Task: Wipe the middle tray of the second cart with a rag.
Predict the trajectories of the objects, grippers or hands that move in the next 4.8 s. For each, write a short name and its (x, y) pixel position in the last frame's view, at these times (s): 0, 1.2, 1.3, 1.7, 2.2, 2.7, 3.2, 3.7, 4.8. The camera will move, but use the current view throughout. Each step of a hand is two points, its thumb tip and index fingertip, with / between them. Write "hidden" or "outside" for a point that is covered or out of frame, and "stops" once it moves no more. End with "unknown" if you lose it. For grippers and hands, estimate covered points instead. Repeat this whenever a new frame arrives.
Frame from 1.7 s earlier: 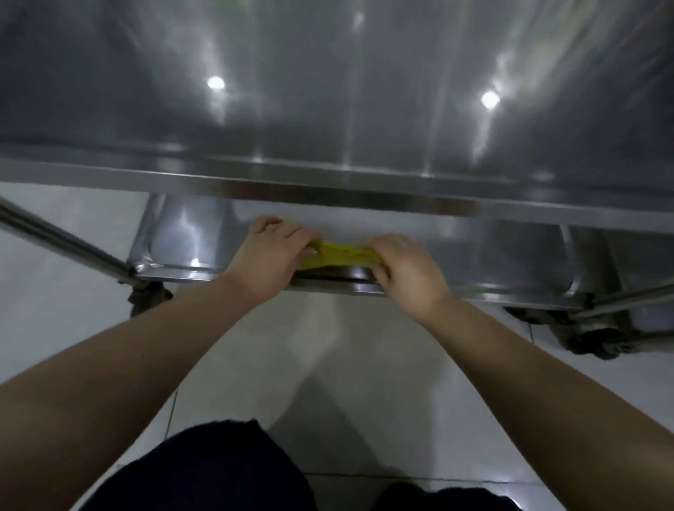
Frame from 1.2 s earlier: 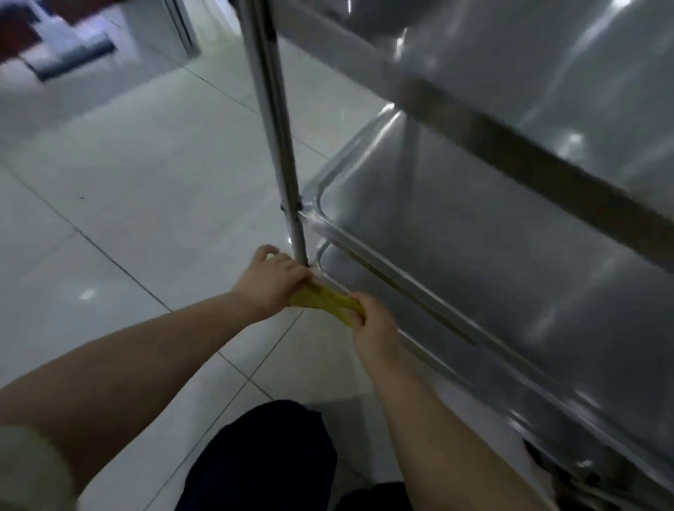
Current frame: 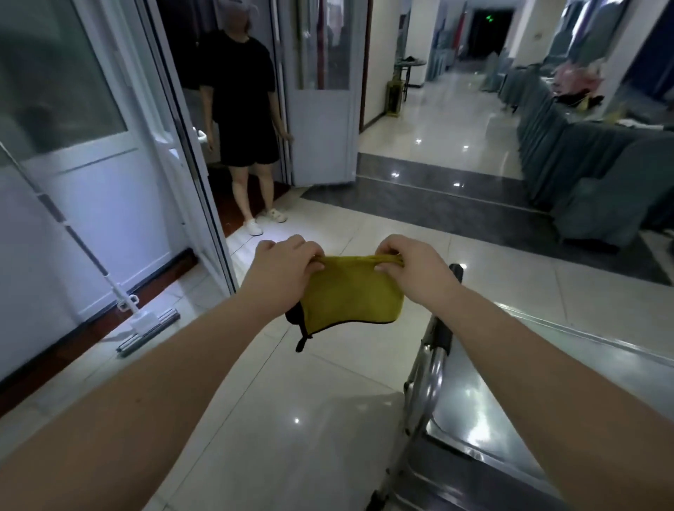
yellow rag with black trim: (348, 291) (413, 174) (431, 173) (501, 161) (586, 187) (641, 253) (647, 303) (610, 308) (559, 405)
left hand: (318, 254)/(319, 252) (403, 167)/(404, 165) (422, 165)/(424, 163) (497, 151)/(497, 153) (593, 174)/(593, 181) (654, 248)/(653, 250) (668, 306)/(668, 305) (633, 319)/(627, 322) (601, 441)/(606, 461)
right hand: (379, 262)/(376, 257) (431, 169)/(428, 168) (452, 166)/(448, 165) (520, 162)/(518, 160) (594, 192)/(598, 192) (617, 259)/(629, 255) (619, 296)/(626, 299) (593, 300)/(595, 306) (593, 413)/(582, 427)

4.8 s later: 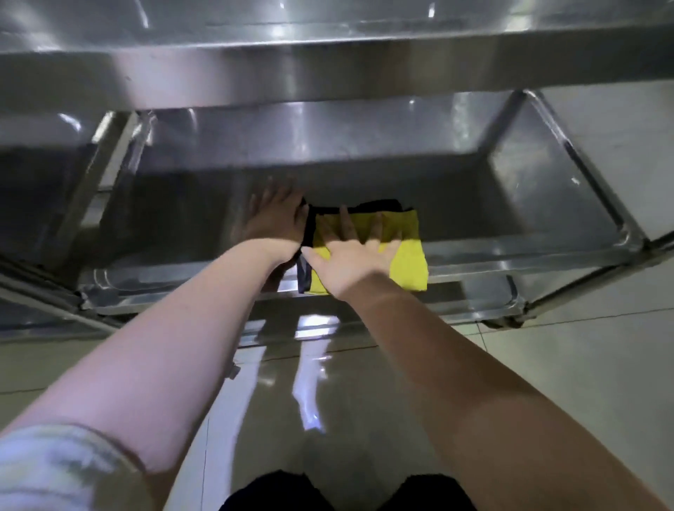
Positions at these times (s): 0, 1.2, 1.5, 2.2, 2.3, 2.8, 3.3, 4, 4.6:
yellow rag with black trim: (363, 248) (541, 208) (521, 206) (493, 197) (542, 193) (459, 197) (558, 197) (462, 211) (294, 220)
left hand: (301, 204)/(297, 183) (332, 207)/(324, 180) (343, 195)/(335, 175) (391, 195)/(391, 168) (398, 196)/(392, 169) (399, 194)/(393, 171) (402, 197)/(399, 171) (281, 204)/(290, 182) (237, 198)/(242, 170)
right hand: (307, 250)/(320, 236) (491, 202)/(511, 179) (470, 195)/(489, 171) (450, 193)/(459, 165) (496, 186)/(510, 160) (415, 201)/(418, 169) (523, 194)/(541, 170) (431, 212)/(445, 182) (254, 228)/(275, 195)

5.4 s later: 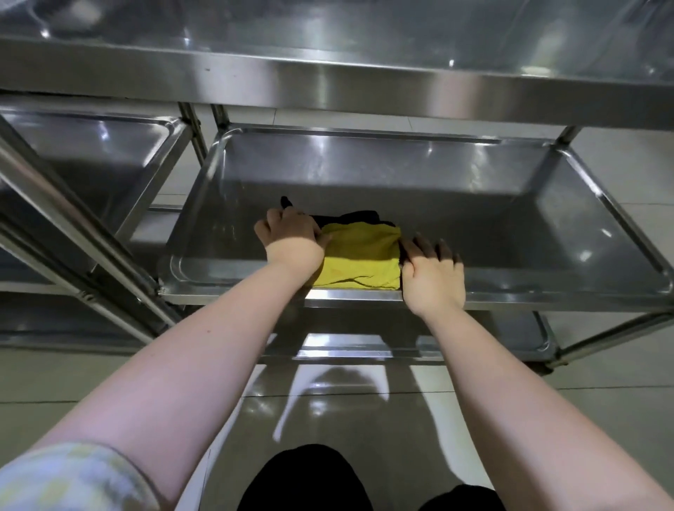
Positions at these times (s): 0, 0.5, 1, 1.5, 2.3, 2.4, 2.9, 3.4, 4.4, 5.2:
yellow rag with black trim: (350, 252) (334, 249) (228, 239) (291, 256) (344, 258) (344, 258) (344, 251) (437, 263) (496, 393) (487, 335)
left hand: (327, 229)/(313, 234) (383, 253)/(373, 224) (275, 239)/(263, 212) (333, 266)/(325, 234) (387, 269)/(380, 245) (372, 286)/(365, 264) (311, 279)/(326, 267) (392, 218)/(400, 210) (481, 368)/(470, 365) (443, 323)/(446, 304)
right hand: (409, 262)/(403, 241) (408, 260)/(401, 240) (397, 258)/(399, 234) (397, 258)/(399, 234) (410, 254)/(406, 239) (394, 262)/(391, 252) (384, 267)/(383, 263) (507, 207)/(499, 207) (534, 374)/(532, 373) (478, 337)/(480, 322)

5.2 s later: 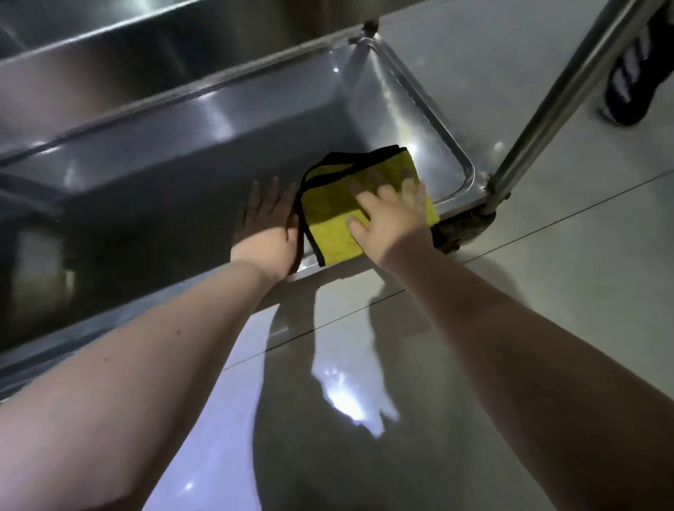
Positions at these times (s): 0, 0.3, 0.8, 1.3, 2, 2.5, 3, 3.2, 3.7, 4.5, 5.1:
yellow rag with black trim: (366, 204) (360, 189) (357, 194) (350, 159) (388, 183) (340, 207) (423, 167) (374, 178) (381, 183) (245, 178) (255, 243)
left hand: (293, 214)/(292, 182) (288, 209)/(284, 178) (283, 207)/(276, 175) (287, 207)/(278, 175) (283, 210)/(279, 177) (279, 212)/(276, 178) (214, 221)/(209, 191) (210, 224)/(204, 195) (207, 225)/(204, 194) (191, 231)/(179, 202) (188, 234)/(180, 203)
right hand: (350, 214)/(353, 188) (323, 202)/(329, 166) (324, 217)/(324, 177) (315, 167)/(322, 137) (359, 196)/(362, 160) (314, 221)/(313, 186) (392, 177)/(401, 146) (334, 184)/(349, 153) (352, 195)/(361, 164) (209, 195)/(217, 163) (226, 273)/(225, 229)

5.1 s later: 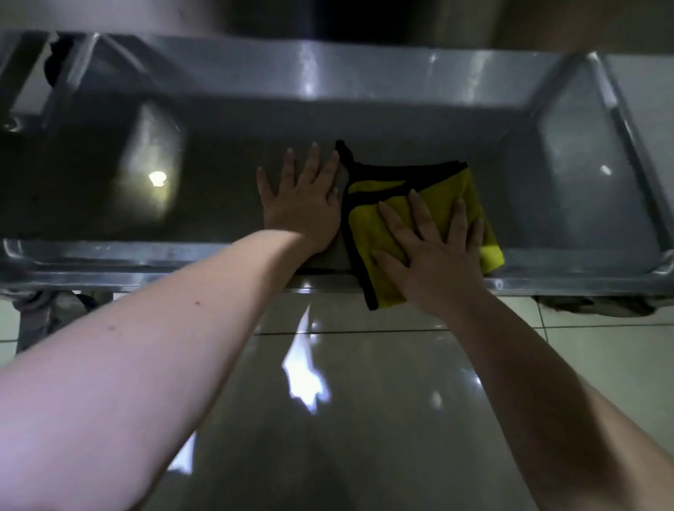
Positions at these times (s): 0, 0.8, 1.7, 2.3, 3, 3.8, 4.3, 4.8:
yellow rag with black trim: (419, 230) (344, 133) (313, 156) (429, 216) (483, 228) (248, 158) (243, 154) (198, 145)
left hand: (332, 185)/(334, 147) (249, 182)/(250, 144) (235, 177)/(233, 140) (243, 185)/(240, 146) (239, 193)/(243, 155) (174, 187)/(168, 142) (274, 148)/(275, 119) (253, 153)/(239, 112)
right hand: (374, 250)/(386, 199) (293, 130)/(318, 98) (269, 162)/(288, 125) (388, 211)/(415, 176) (444, 223)/(471, 195) (202, 154)/(219, 121) (305, 198)/(321, 164) (296, 203)/(316, 163)

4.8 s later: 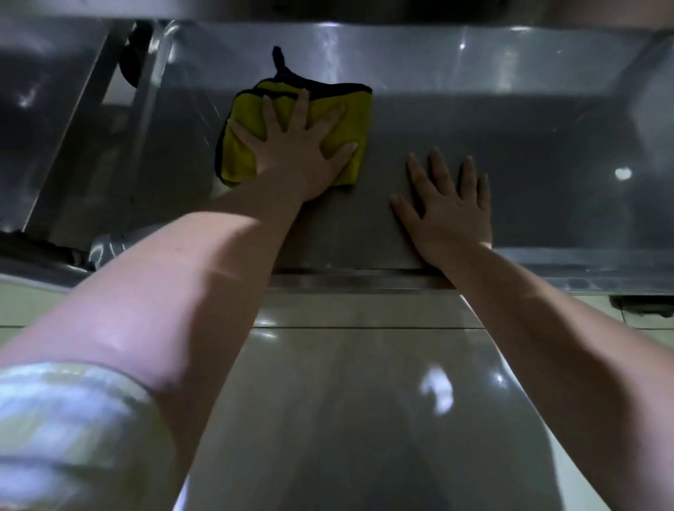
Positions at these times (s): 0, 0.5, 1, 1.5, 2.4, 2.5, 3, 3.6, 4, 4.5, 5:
yellow rag with black trim: (295, 135) (261, 142) (277, 157) (321, 192) (343, 226) (342, 225) (214, 223) (182, 215) (182, 218) (367, 215) (175, 226)
left hand: (352, 143)/(336, 101) (320, 146)/(309, 107) (325, 167)/(315, 128) (379, 211)/(369, 170) (410, 256)/(398, 204) (411, 253)/(396, 200) (266, 224)/(254, 186) (248, 189)/(222, 152) (255, 190)/(229, 154) (446, 203)/(419, 160) (246, 204)/(217, 168)
right hand: (396, 195)/(414, 154) (395, 196)/(413, 156) (400, 198)/(411, 159) (400, 198)/(412, 161) (412, 198)/(418, 158) (415, 197)/(418, 158) (405, 197)/(413, 159) (391, 209)/(391, 173) (442, 259)/(433, 212) (450, 249)/(445, 199) (442, 251)/(443, 197)

